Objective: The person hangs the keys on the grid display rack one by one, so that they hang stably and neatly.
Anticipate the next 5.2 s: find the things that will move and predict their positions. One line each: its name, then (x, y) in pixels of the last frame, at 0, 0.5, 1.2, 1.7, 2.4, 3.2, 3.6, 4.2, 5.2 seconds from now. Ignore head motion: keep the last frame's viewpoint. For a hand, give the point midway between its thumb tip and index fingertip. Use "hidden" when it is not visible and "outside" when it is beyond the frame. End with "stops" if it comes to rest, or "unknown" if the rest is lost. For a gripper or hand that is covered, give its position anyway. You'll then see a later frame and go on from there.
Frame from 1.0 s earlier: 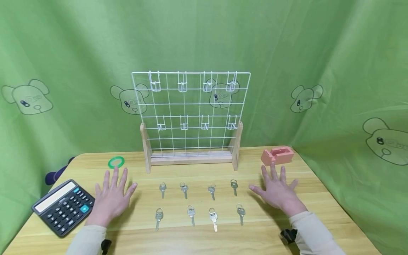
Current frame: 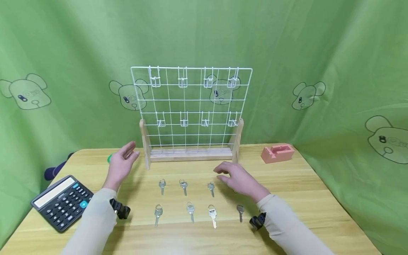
silver key with ring: (162, 186) (162, 186) (162, 186) (162, 186) (162, 186) (162, 185) (164, 185) (161, 180) (161, 169)
left hand: (147, 145) (147, 132) (151, 123) stops
right hand: (225, 173) (204, 172) (178, 174) (174, 177) (175, 178) (174, 178) (173, 176) (171, 173) (171, 161)

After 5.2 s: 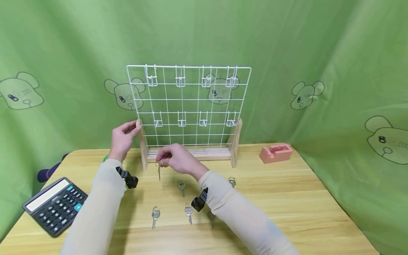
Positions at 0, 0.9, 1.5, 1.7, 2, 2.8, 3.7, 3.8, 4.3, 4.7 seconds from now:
silver key with ring: (159, 171) (160, 160) (157, 153) (156, 150) (155, 147) (156, 128) (156, 117) (156, 115) (154, 110) (155, 104)
right hand: (169, 162) (170, 152) (166, 144) (165, 141) (164, 137) (166, 121) (166, 108) (166, 107) (165, 101) (165, 96)

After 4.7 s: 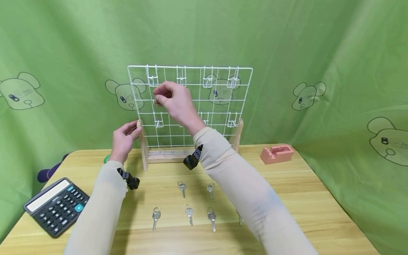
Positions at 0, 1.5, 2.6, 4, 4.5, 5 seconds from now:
silver key with ring: (156, 105) (152, 91) stops
right hand: (166, 96) (165, 80) (169, 111) (186, 152) (189, 164) (191, 171)

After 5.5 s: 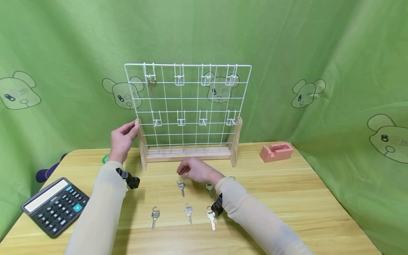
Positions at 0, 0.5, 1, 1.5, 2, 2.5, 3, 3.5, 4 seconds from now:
silver key with ring: (182, 187) (182, 187) (181, 187) (182, 188) (182, 187) (182, 186) (181, 185) (181, 180) (182, 178)

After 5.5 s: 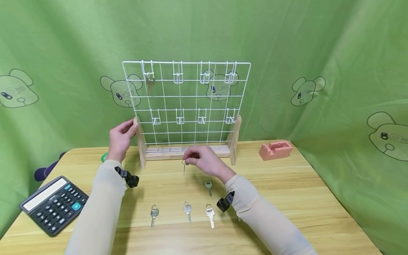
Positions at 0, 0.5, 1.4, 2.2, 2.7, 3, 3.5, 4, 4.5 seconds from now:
silver key with ring: (184, 167) (184, 163) (186, 144) (186, 129) (187, 125) (186, 123) (187, 111) (185, 105) (183, 98)
right hand: (195, 160) (195, 156) (196, 137) (197, 120) (198, 116) (197, 113) (198, 102) (196, 96) (194, 86)

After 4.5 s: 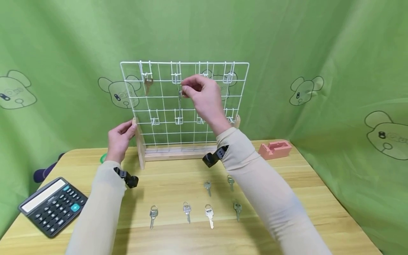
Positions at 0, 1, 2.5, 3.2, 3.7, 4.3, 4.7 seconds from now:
silver key with ring: (181, 98) (177, 89) (176, 86) stops
right hand: (193, 87) (191, 77) (195, 98) (206, 121) (212, 132) (219, 147) (221, 155)

